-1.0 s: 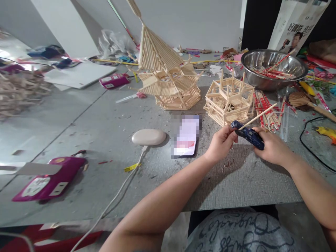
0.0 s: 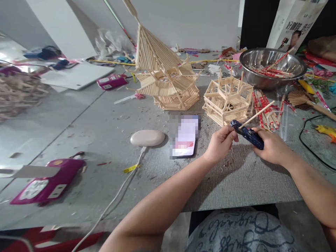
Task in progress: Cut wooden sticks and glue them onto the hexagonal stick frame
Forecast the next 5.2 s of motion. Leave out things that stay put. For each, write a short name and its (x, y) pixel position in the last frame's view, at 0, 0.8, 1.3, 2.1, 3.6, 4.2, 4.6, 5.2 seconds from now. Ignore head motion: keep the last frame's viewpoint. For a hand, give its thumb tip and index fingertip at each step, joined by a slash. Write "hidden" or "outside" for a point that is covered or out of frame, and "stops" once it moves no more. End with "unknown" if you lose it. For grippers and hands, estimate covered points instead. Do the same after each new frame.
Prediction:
blue cutting pliers: (249, 135) (249, 135) (261, 156) (260, 158) (259, 157) (268, 165) (268, 163) (267, 162)
thin wooden stick: (255, 116) (255, 114) (257, 132) (254, 133) (252, 132) (253, 135) hidden hidden
left hand: (238, 131)/(235, 140) (237, 132)/(236, 141) (244, 144)/(242, 147) (242, 146)/(238, 145) (242, 143)/(237, 143) (246, 144)/(240, 144) (247, 148)/(242, 147) (249, 149)/(243, 148)
right hand: (255, 145)/(249, 131) (255, 146)/(250, 134) (263, 164)/(262, 164) (259, 166)/(262, 168) (259, 165)/(261, 169) (255, 172)/(261, 166) (260, 172)/(265, 168) (257, 164)/(270, 169)

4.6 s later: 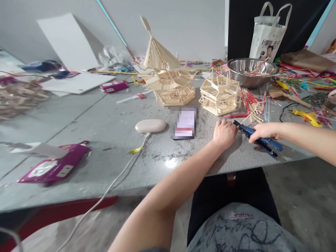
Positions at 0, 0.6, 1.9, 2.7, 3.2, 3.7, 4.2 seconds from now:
blue cutting pliers: (253, 134) (253, 136) (250, 134) (250, 128) stops
thin wooden stick: hidden hidden hidden (223, 117) (230, 115) stops
left hand: (237, 129)/(233, 131) (238, 130)/(234, 132) (236, 129)/(231, 132) (224, 123)/(223, 127) (224, 121)/(226, 123) (224, 120)/(226, 121) (226, 119)/(225, 123)
right hand: (248, 144)/(252, 141) (246, 140)/(256, 143) (243, 135)/(255, 143) (245, 134)/(254, 122) (244, 112)/(241, 112) (241, 107)/(239, 107) (242, 108)/(241, 110)

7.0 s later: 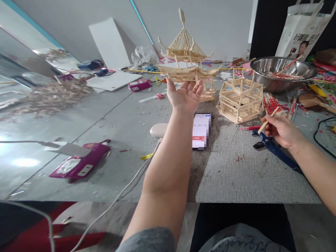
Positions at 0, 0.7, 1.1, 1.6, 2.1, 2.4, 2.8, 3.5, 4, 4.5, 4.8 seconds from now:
thin wooden stick: (268, 120) (267, 122) (266, 123) (265, 124) (265, 124) (264, 125) (263, 125) (263, 125) (263, 126) stops
left hand: (165, 78)/(187, 75) (168, 73)/(190, 74) (168, 72)/(189, 73) (178, 69)/(199, 69) (185, 74)/(203, 72) (203, 81)/(205, 76) (208, 88)/(203, 79) (198, 79)/(193, 69) (195, 80)/(195, 70) (195, 85)/(192, 76) (198, 95)/(189, 79)
right hand: (266, 116)/(263, 122) (263, 118)/(261, 124) (262, 119)/(261, 125) (261, 121)/(259, 126) (261, 121)/(259, 126) (261, 122)/(259, 127) (260, 122)/(258, 127) (260, 122)/(257, 128) (259, 122)/(257, 128) (257, 123)/(256, 130) (258, 123)/(255, 130)

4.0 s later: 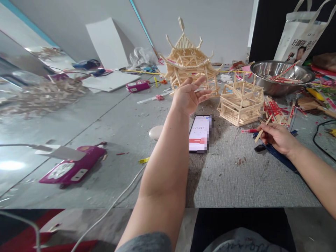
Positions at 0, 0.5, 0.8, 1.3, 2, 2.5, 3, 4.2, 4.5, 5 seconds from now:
wooden stick pagoda with pointed roof: (190, 69) (189, 67) (189, 68) (187, 65) (190, 64) (189, 66) (189, 65) (187, 76) stops
left hand: (196, 83)/(196, 72) (196, 87)/(193, 78) (199, 97)/(190, 80) (202, 94)/(190, 78) (193, 89)/(180, 77) (192, 85)/(181, 76) (195, 87)/(186, 79) (197, 99)/(200, 101) (256, 136)/(258, 139) (259, 147)/(257, 149)
right hand: (260, 125)/(258, 131) (259, 126)/(256, 133) (259, 126)/(256, 133) (258, 126)/(255, 133) (258, 127)/(254, 133) (258, 127)/(255, 133) (258, 126)/(256, 133) (263, 125)/(259, 131) (262, 131)/(256, 136) (254, 134)/(254, 135)

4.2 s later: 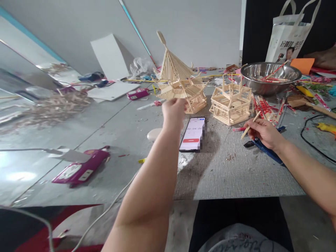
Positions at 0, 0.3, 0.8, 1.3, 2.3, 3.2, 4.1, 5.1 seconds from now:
blue cutting pliers: (262, 146) (262, 146) (262, 146) (262, 146) (264, 140) (267, 122) (270, 143) (261, 152)
thin wooden stick: (250, 125) (249, 127) (245, 129) (245, 130) (239, 124) (249, 126) (242, 125) (245, 137)
left hand: (188, 102)/(191, 104) (242, 133)/(245, 136) (246, 143)/(245, 145) (247, 144)/(243, 147) (239, 132)/(237, 139) (247, 139)/(248, 141) (238, 133)/(238, 142) (242, 142)/(238, 151)
right hand: (247, 122)/(246, 128) (245, 127)/(242, 132) (239, 131)/(241, 132) (240, 133)/(242, 134) (266, 148)/(271, 148) (266, 128)/(264, 128) (274, 155)/(272, 152) (264, 164)/(266, 162)

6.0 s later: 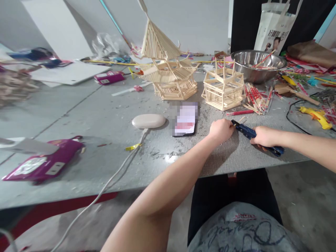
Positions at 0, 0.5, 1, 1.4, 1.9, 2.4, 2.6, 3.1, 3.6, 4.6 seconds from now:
thin wooden stick: (238, 122) (239, 123) (239, 122) (238, 122) (238, 120) (238, 113) (236, 114) (233, 118) (235, 116) (237, 118)
left hand: (233, 127)/(232, 134) (233, 127)/(231, 132) (236, 124)/(233, 132) (233, 126)/(231, 130) (234, 125)/(230, 130) (232, 119)/(229, 123) (231, 119)/(227, 122) (231, 117)/(228, 121) (233, 117)/(232, 126) (233, 122)/(233, 130)
right hand: (252, 144)/(252, 144) (248, 144)/(253, 145) (251, 143)/(256, 142) (250, 143)/(256, 146) (250, 143)/(256, 146) (252, 142)/(253, 140) (250, 142)/(249, 140) (255, 140)/(247, 137) (256, 141)/(254, 136) (252, 142)/(253, 140)

